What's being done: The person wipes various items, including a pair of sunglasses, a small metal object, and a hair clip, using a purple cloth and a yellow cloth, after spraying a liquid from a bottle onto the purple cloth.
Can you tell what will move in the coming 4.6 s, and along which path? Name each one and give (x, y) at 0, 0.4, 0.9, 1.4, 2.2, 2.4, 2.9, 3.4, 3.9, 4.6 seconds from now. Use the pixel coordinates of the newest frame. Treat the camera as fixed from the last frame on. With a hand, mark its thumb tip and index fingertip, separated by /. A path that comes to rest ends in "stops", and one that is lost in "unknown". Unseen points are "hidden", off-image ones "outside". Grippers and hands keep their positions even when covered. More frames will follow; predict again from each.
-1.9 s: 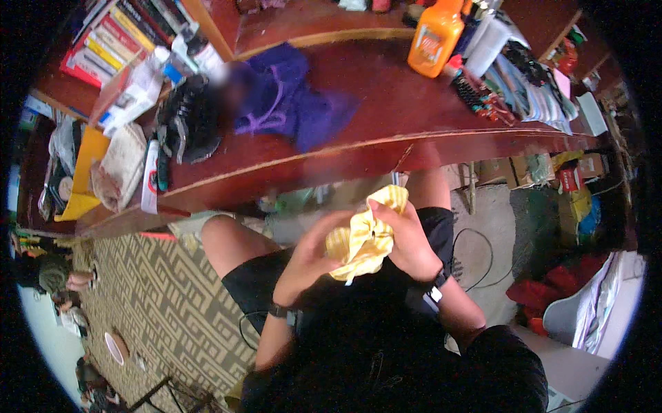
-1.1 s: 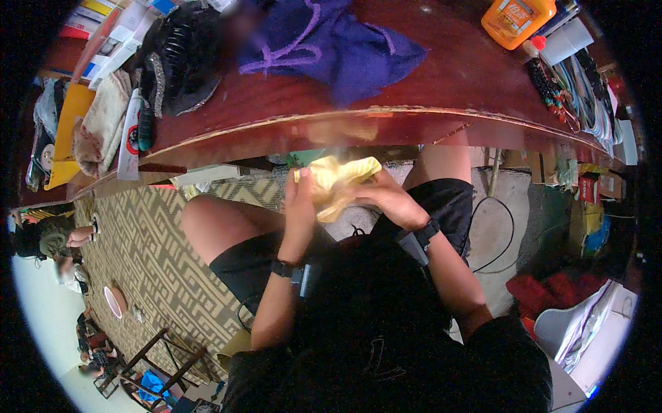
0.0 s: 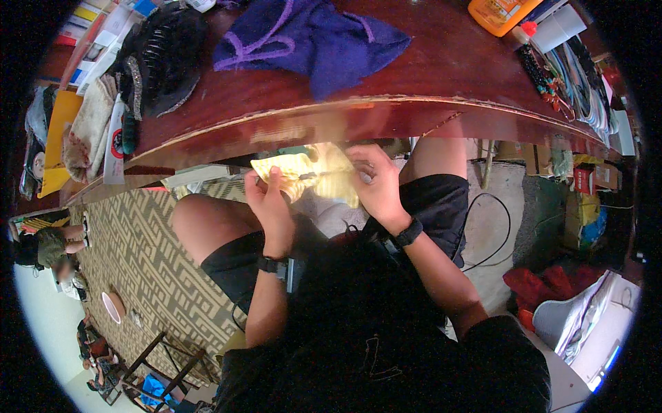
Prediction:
yellow striped fabric hair bow: (311, 176) (317, 187) (305, 185) (326, 181) (343, 172) (348, 172) (347, 166) (345, 172) (338, 169) (348, 172)
left hand: (274, 169)/(273, 167) (294, 167)/(296, 166) (265, 166)/(271, 167) (297, 164)/(279, 154) (322, 173)/(332, 162) (333, 174)/(342, 160) (334, 172)/(327, 141) (321, 166)/(320, 141) (307, 171)/(298, 148) (329, 191)/(310, 152)
right hand: (354, 172)/(351, 150) (338, 186)/(341, 155) (339, 205)/(328, 167) (348, 188)/(340, 177) (372, 169)/(361, 154) (372, 166)/(363, 152) (370, 164)/(359, 140) (377, 158)/(368, 138) (383, 156)/(376, 137) (388, 162)/(385, 136)

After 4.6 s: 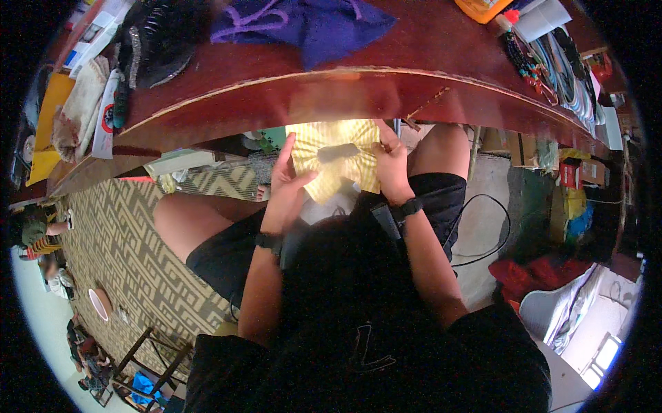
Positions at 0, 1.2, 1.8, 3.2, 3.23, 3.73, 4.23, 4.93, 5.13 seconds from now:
yellow striped fabric hair bow: (334, 156) (337, 158) (339, 152) (348, 149) (350, 149) (556, 185) (583, 39) stops
left hand: (315, 173)/(297, 135) (285, 146)/(295, 136) (326, 162)/(307, 144) (341, 166)/(339, 165) (340, 165)/(338, 158) (331, 144)/(337, 143) (316, 138)/(322, 142) (226, 205)/(219, 205) (230, 204)/(223, 203)
right hand: (373, 147)/(371, 122) (347, 158)/(358, 152) (345, 156)/(358, 135) (336, 164)/(334, 147) (338, 162)/(336, 145) (520, 172)/(534, 159) unknown

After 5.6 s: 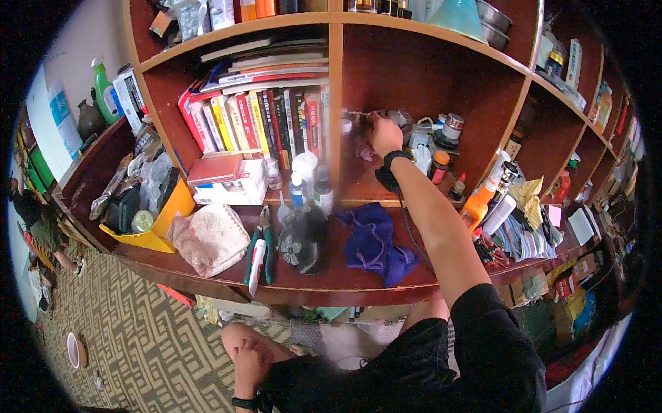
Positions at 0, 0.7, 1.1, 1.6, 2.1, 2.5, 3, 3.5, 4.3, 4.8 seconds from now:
purple cloth: (375, 243) (375, 243) (375, 243) (375, 243) (375, 243) (370, 242) (382, 254) (332, 341) (342, 349) (347, 353)
pearl-trimmed claw hair clip: (362, 119) (370, 111) (392, 102) (429, 257) (452, 273) (444, 286) (427, 294) (411, 302) (342, 316) (303, 336)
left hand: (268, 355)/(263, 349) (253, 337)/(247, 331) (258, 334)/(251, 332) (336, 325)/(328, 324) (371, 282)/(360, 262) (361, 275)/(359, 263) (353, 294)/(352, 291) outside (344, 329)/(336, 315) (301, 330)/(295, 326)
right hand: (373, 127)/(373, 119) (375, 114)/(372, 113) (383, 114)/(381, 113) (396, 248)/(407, 225) (417, 279)/(412, 267) (412, 286)/(414, 270) (401, 295)/(399, 279) (385, 312)/(392, 298) (356, 327)/(356, 315) (357, 349)/(350, 323)

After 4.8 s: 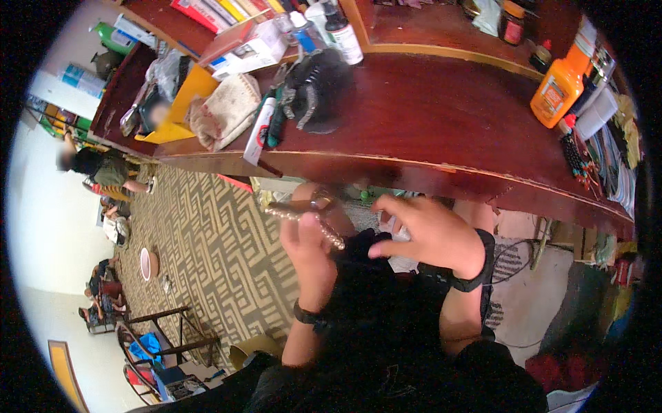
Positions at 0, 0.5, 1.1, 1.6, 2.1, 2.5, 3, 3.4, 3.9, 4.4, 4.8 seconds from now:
purple cloth: (362, 253) (401, 245) (386, 225) (402, 220) (398, 226) (426, 212) (381, 212) (381, 212) (367, 214) (355, 229) (339, 244)
pearl-trimmed claw hair clip: (307, 219) (291, 221) (335, 255) (342, 238) (346, 267) (326, 245) (332, 243) (327, 231) (311, 231) (292, 225) (279, 253)
left hand: (307, 211)/(306, 206) (275, 225)/(290, 224) (369, 259)/(338, 221) (367, 248)/(349, 223) (386, 263)/(342, 246) (321, 261)/(296, 223) (321, 240)/(305, 229) (304, 227)/(302, 211) (275, 223)/(286, 200) (269, 228)/(297, 209) (262, 241)/(289, 225)
right hand: (376, 251)/(377, 211) (429, 235)/(409, 221) (342, 246)/(337, 211) (363, 238)/(366, 217) (357, 244)/(359, 224) (458, 198)/(410, 175) (343, 233)/(341, 208) (366, 203)/(359, 199) (335, 244)/(337, 214) (323, 245)/(316, 216) (319, 261)/(308, 236)

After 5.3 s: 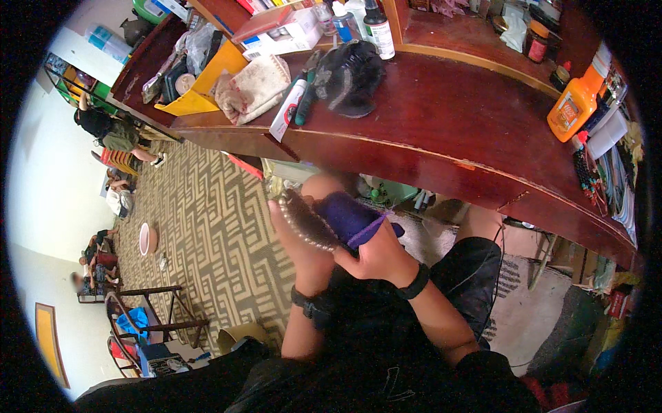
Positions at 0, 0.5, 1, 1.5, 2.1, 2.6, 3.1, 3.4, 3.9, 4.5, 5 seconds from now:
purple cloth: (353, 219) (368, 212) (367, 212) (358, 208) (393, 199) (419, 244) (398, 240) (405, 259) (424, 240) (413, 237) (418, 230)
pearl-trimmed claw hair clip: (306, 221) (334, 205) (330, 206) (326, 204) (302, 207) (377, 233) (372, 232) (378, 240) (381, 260) (394, 251) (396, 249)
left hand: (271, 205)/(298, 199) (287, 214)/(316, 200) (295, 211)/(313, 199) (286, 208)/(321, 203) (304, 211)/(306, 204) (372, 214)/(383, 212) (366, 212)/(381, 216) (366, 219)/(387, 220) (369, 229)/(391, 246) (389, 264)/(379, 238) (396, 257)/(380, 224)
right hand: (331, 248)/(328, 212) (331, 237)/(334, 202) (330, 238)/(333, 190) (328, 241)/(331, 189) (393, 195)/(388, 193) (452, 190)/(408, 169) (422, 200)/(390, 175) (429, 214)/(399, 193) (457, 185)/(423, 167) (444, 186)/(409, 169) (448, 186)/(414, 167)

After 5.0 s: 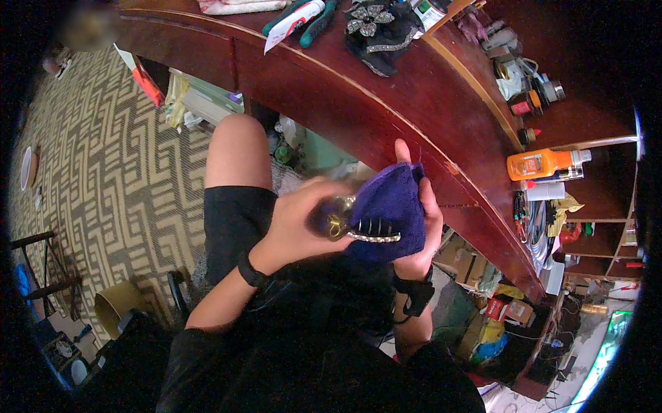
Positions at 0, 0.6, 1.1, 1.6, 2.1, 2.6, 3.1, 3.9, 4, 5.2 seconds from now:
purple cloth: (385, 213) (386, 212) (376, 214) (381, 215) (369, 221) (366, 225) (363, 234) (366, 243) (366, 242) (398, 239)
pearl-trimmed claw hair clip: (358, 228) (355, 224) (361, 214) (358, 214) (346, 225) (343, 230) (338, 244) (343, 257) (343, 257) (310, 230)
left hand: (353, 235)/(346, 196) (351, 234)/(345, 201) (356, 235)/(355, 197) (353, 231)/(349, 194) (352, 246)/(339, 211) (351, 245)/(336, 220) (347, 248)/(325, 229) (335, 271)/(322, 253) (334, 271)/(321, 252) (308, 228)/(299, 244)
right hand: (434, 181)/(397, 148) (432, 187)/(400, 158) (356, 229)/(378, 192) (361, 225)/(379, 199) (350, 240)/(368, 195) (345, 248)/(367, 202) (341, 260)/(358, 205) (349, 270)/(362, 215) (348, 269)/(361, 214) (423, 239)/(428, 196)

